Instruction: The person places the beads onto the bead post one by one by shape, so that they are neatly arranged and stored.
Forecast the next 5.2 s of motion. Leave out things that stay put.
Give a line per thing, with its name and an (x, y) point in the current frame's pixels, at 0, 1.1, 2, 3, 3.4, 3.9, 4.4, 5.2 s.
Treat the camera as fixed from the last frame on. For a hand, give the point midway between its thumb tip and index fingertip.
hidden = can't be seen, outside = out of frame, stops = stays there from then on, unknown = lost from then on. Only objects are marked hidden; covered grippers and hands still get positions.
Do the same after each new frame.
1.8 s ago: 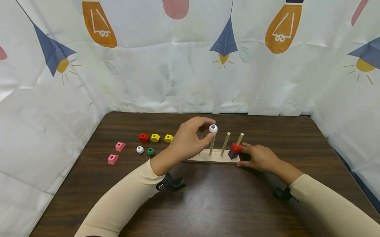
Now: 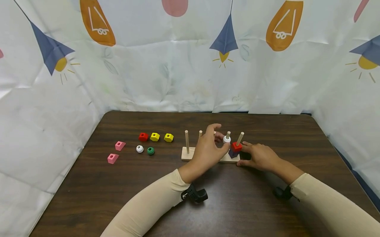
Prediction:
white round bead: (227, 140) (223, 150) (223, 149) (222, 153) stops
green round bead: (151, 151) (151, 151) (151, 151) (151, 151) (151, 151) (151, 151) (151, 151) (159, 141)
left hand: (220, 136) (217, 149) (219, 150) (210, 148) (189, 155) (153, 151) (144, 152) (152, 143)

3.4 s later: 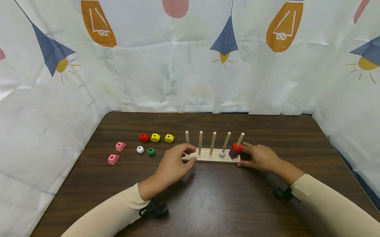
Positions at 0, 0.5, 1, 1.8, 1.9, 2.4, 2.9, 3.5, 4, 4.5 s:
green round bead: (151, 151) (151, 151) (151, 151) (159, 142) (162, 141) (174, 132) (196, 130) (214, 129) (225, 130) (232, 131)
left hand: (190, 155) (154, 151) (144, 153) (153, 144) (155, 142) (169, 134) (191, 132) (211, 131) (222, 131) (229, 132)

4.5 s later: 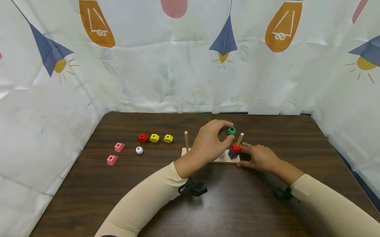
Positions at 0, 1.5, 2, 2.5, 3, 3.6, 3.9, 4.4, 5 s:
green round bead: (231, 131) (223, 149) stops
white round bead: (139, 150) (139, 150) (139, 150) (139, 150) (139, 150) (139, 150) (139, 150) (140, 151) (151, 144)
left hand: (228, 132) (217, 148) (216, 149) (208, 153) (177, 157) (140, 149) (135, 148) (133, 149) (146, 144)

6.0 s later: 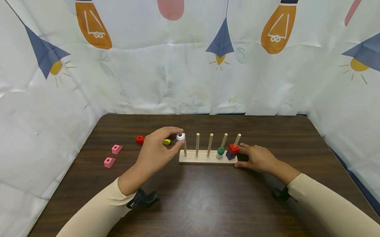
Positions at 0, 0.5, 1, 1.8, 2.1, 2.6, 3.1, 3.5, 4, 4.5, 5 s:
white round bead: (180, 136) (196, 132) (208, 130) (222, 130) (226, 133) (225, 139) (222, 147) stops
left hand: (177, 139) (193, 133) (205, 131) (221, 131) (225, 133) (222, 137) (217, 141) (216, 144) (207, 153) (181, 160) (149, 150)

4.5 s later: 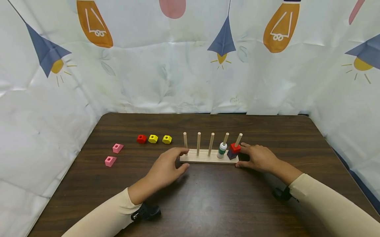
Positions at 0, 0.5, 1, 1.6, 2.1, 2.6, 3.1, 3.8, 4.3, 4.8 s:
yellow angular bead: (167, 140) (167, 140) (167, 140) (168, 140) (168, 133) (175, 125) (189, 125) (206, 128) (214, 131) (213, 134)
left hand: (183, 159) (150, 150) (152, 141) (161, 140) (161, 134) (169, 126) (182, 127) (200, 129) (208, 132) (209, 134)

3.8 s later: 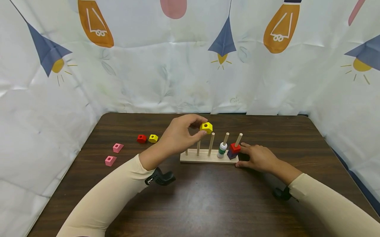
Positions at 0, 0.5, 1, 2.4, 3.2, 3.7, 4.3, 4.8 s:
yellow angular bead: (206, 128) (214, 130) (213, 134) (209, 152) stops
left hand: (201, 128) (209, 131) (209, 134) (202, 150) (192, 154) (167, 149) (146, 138) (147, 138)

